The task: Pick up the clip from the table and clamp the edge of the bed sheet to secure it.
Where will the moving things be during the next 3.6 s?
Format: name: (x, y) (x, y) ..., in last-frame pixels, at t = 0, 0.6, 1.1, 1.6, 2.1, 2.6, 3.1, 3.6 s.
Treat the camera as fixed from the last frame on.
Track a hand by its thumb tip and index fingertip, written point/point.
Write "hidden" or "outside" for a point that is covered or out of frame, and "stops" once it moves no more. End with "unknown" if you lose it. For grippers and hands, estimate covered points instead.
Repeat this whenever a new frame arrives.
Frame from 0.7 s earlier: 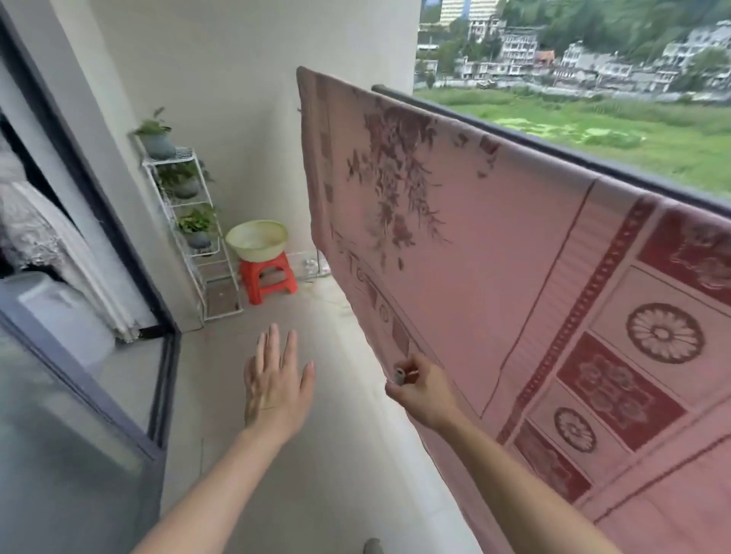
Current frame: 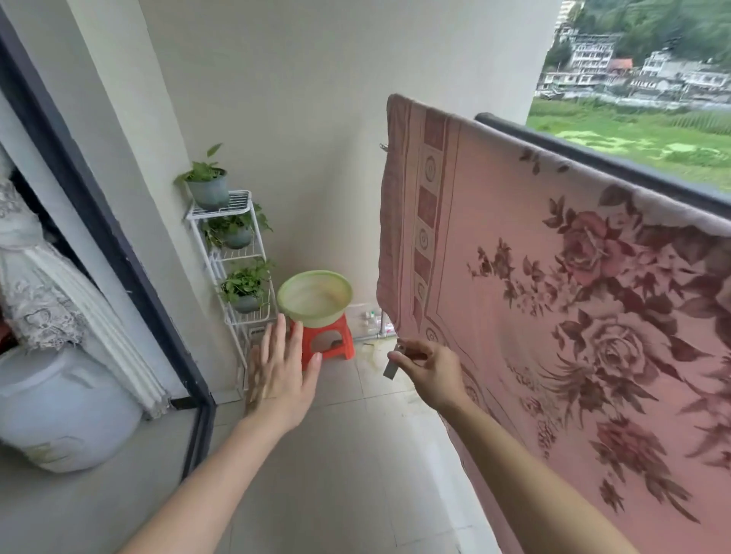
gray metal clip: (394, 362) (365, 237) (380, 193) (384, 202) (382, 205) (371, 181) (372, 186) (379, 216)
pink patterned bed sheet: (571, 308) (571, 308) (571, 308) (571, 308) (440, 200) (426, 195) (414, 227) (404, 231)
left hand: (315, 350)/(296, 321) (323, 233)/(312, 217) (352, 201)/(342, 191) (380, 214)/(375, 203) (386, 216)/(385, 213) (384, 210)/(381, 214) (384, 232)/(388, 233) (383, 233)/(385, 234)
right hand: (390, 355)/(395, 347) (364, 234)/(366, 234) (381, 195)/(382, 188) (385, 203)/(387, 199) (382, 205)/(387, 203) (371, 180)/(375, 177) (370, 180)/(375, 182) (376, 215)/(379, 215)

